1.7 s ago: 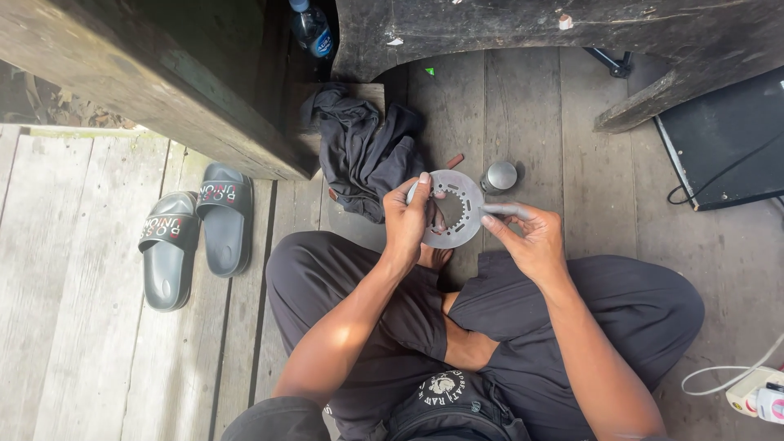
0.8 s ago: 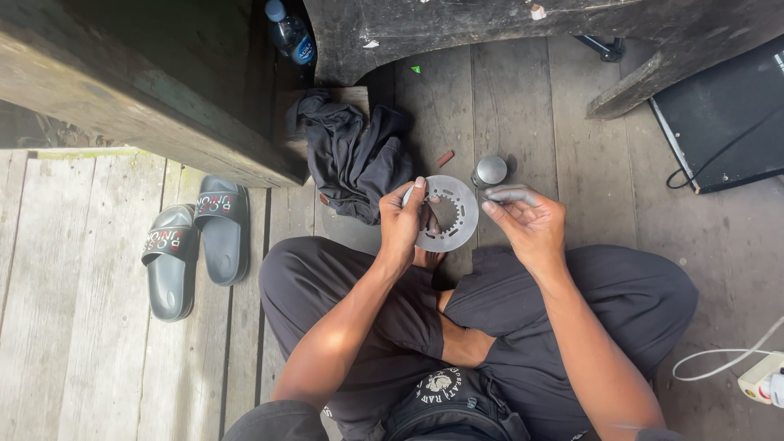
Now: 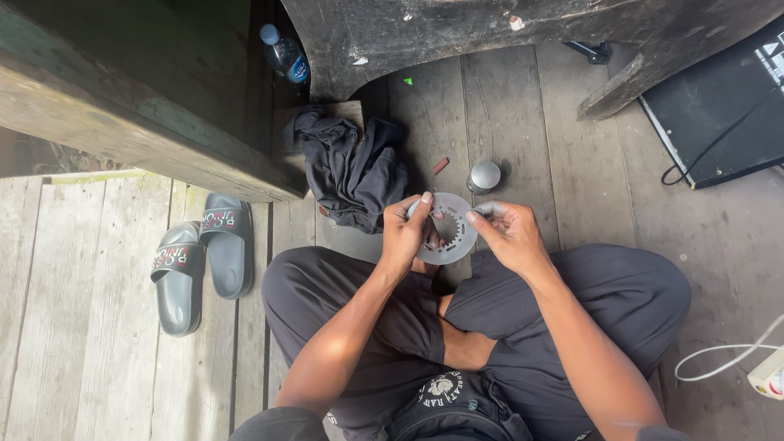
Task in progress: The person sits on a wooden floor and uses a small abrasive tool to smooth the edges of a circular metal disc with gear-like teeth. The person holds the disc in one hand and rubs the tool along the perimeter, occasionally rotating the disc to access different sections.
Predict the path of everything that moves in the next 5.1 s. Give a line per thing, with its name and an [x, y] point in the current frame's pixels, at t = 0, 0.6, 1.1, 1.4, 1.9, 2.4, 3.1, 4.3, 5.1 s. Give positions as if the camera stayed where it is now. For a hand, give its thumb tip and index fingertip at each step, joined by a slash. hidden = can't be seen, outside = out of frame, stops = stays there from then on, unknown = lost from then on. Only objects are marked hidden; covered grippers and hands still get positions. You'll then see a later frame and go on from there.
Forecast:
toothed metal ring disc: [441, 228] [444, 236] [434, 234] [433, 237] [434, 234] [445, 243] [442, 248] [439, 245] [438, 239]
small piece of sandpaper: [475, 213] [474, 219] [467, 217] [462, 218] [471, 219] [468, 221] stops
left hand: [433, 195]/[442, 220] [437, 201]/[445, 229] [421, 200]/[430, 227] [423, 202]/[432, 229] [419, 199]/[427, 223] [435, 211]/[444, 240] [431, 210]/[437, 240] [435, 206]/[437, 241] [432, 203]/[440, 227]
right hand: [468, 213]/[465, 220] [468, 219]/[474, 233] [458, 220]/[463, 231] [454, 221]/[460, 232] [459, 223]/[465, 231] [459, 226]/[471, 237] stops

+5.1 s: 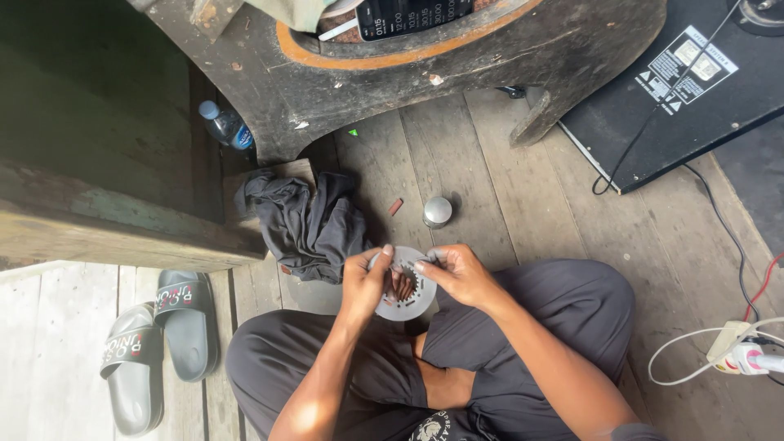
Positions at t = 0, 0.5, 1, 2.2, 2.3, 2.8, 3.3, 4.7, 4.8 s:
toothed metal ring disc: [402, 283] [402, 282] [407, 287] [387, 265] [391, 267] [394, 270] [404, 275] [406, 263] [403, 259]
small piece of sandpaper: [424, 262] [426, 261] [425, 259] [411, 284] [409, 286] [418, 278] [426, 270] [433, 246] [432, 256]
left hand: [390, 249]/[401, 271] [391, 248]/[400, 276] [394, 255]/[404, 276] [359, 240]/[377, 254] [362, 245]/[377, 258] [361, 246]/[380, 261] [388, 243]/[400, 268] [378, 247]/[390, 257] [375, 245]/[388, 255]
right hand: [416, 266]/[432, 281] [416, 267]/[435, 280] [418, 263]/[423, 270] [414, 274]/[420, 266] [394, 292]/[405, 290] [407, 293]/[419, 289] [420, 273]/[432, 276] [424, 250]/[429, 238] [420, 261]/[427, 252]

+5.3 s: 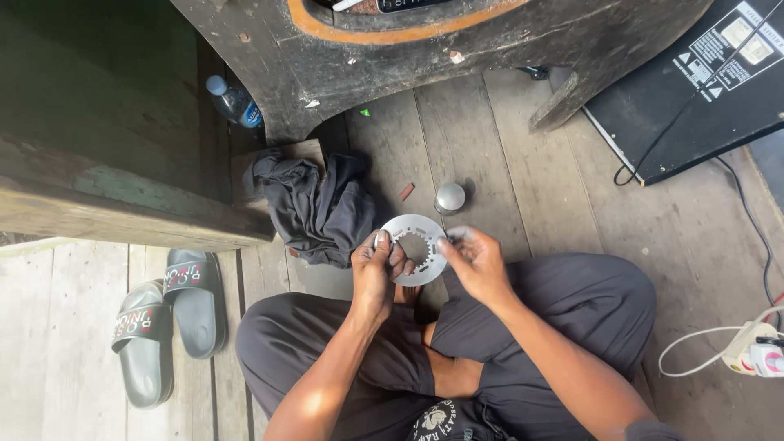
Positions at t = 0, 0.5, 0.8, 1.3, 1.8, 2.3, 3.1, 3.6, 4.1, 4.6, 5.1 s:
small piece of sandpaper: [446, 240] [448, 241] [450, 235] [439, 252] [447, 239] [436, 249] [451, 237] [466, 226] [458, 241] hidden hidden
left hand: [384, 233]/[395, 246] [384, 229]/[396, 240] [393, 232]/[404, 242] [385, 229]/[396, 241] [400, 232]/[414, 238] [389, 227]/[404, 246] [392, 231]/[408, 258] [374, 225]/[393, 248] [396, 232]/[410, 258] [384, 233]/[404, 259] [380, 231]/[401, 257]
right hand: [436, 243]/[440, 239] [437, 243]/[438, 244] [440, 237]/[441, 240] [431, 255]/[434, 247] [439, 240]/[442, 248] [426, 252]/[435, 252] [440, 240]/[439, 231] [467, 229]/[469, 211] [451, 244]/[466, 235] [423, 274]/[448, 237] [417, 265]/[441, 238]

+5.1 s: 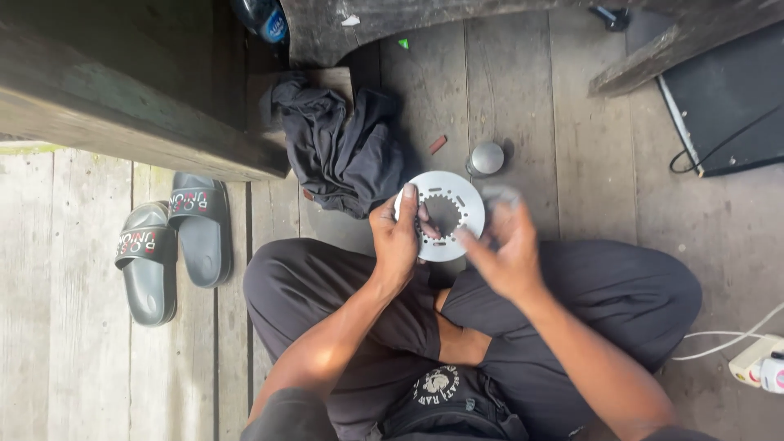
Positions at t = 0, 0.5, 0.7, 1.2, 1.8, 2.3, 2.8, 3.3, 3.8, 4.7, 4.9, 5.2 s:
toothed metal ring disc: [440, 217] [447, 221] [455, 230] [462, 215] [451, 223] [451, 219] [465, 243] [460, 250] [448, 220] [441, 210] [454, 229] [458, 234]
small piece of sandpaper: hidden hidden [490, 209] [500, 196] [486, 200] [489, 210] stops
left hand: [410, 186]/[428, 217] [427, 186]/[438, 220] [448, 196]/[447, 225] [433, 180]/[436, 201] [433, 189]/[448, 212] [433, 182]/[448, 210] [456, 204]/[461, 237] [457, 211]/[461, 240] [429, 183]/[444, 211] [413, 180]/[435, 200] [433, 194]/[449, 219] [439, 198]/[454, 225]
right hand: [445, 229]/[477, 204] [458, 223]/[470, 215] [481, 211]/[480, 201] [493, 192]/[487, 198] [477, 200]/[473, 197] [481, 209]/[476, 210] [480, 205]/[475, 211] [471, 209]/[470, 220] [474, 210]/[473, 223] [470, 207]/[471, 218] [473, 204]/[473, 221] [473, 205]/[476, 224]

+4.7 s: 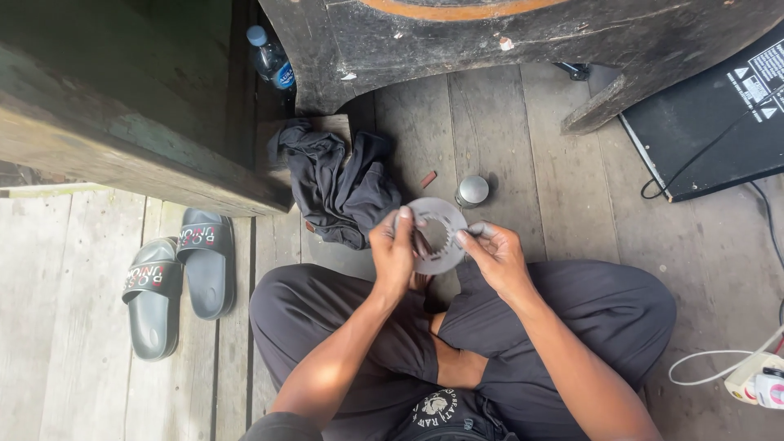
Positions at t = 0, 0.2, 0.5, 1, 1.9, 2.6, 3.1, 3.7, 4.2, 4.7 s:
toothed metal ring disc: [430, 235] [443, 252] [447, 257] [429, 235] stops
small piece of sandpaper: [467, 232] [466, 230] [468, 232] [463, 238] [451, 254] [446, 257] [461, 239] [461, 237] [448, 253] [439, 258]
left hand: [405, 209]/[424, 226] [422, 221]/[438, 244] [428, 224]/[442, 248] [400, 208]/[421, 224] stops
right hand: [456, 232]/[457, 242] [459, 230]/[460, 245] [459, 231]/[463, 248] [452, 238]/[457, 250] [438, 257]/[443, 268] [432, 256]/[440, 267] [449, 241]/[453, 247] [447, 233]/[455, 250] [435, 251]/[444, 264] [426, 256]/[438, 273]

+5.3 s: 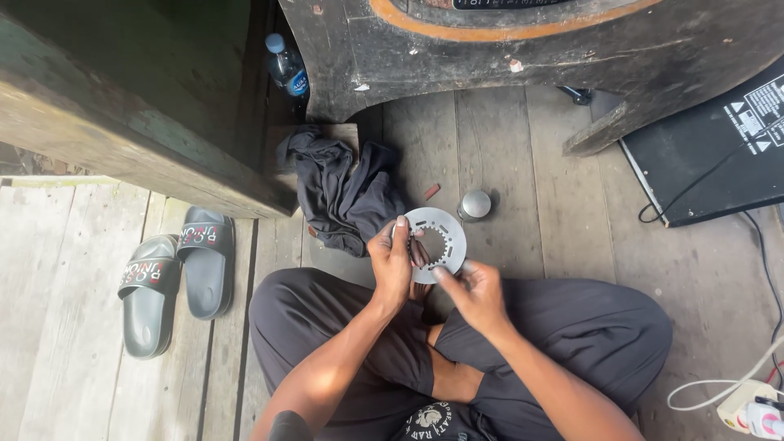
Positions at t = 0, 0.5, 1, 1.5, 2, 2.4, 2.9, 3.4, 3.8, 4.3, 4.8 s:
small piece of sandpaper: [443, 269] [459, 255] [455, 259] [448, 265] [468, 238] [468, 237] [452, 260] [460, 247] [450, 259] stops
right hand: [432, 271]/[446, 285] [445, 251]/[456, 271] [443, 257]/[459, 279] [437, 265]/[446, 280] [457, 234]/[460, 245] [456, 237]/[461, 247] [441, 261]/[452, 274] [450, 248]/[457, 256] [439, 260]/[449, 271] stops

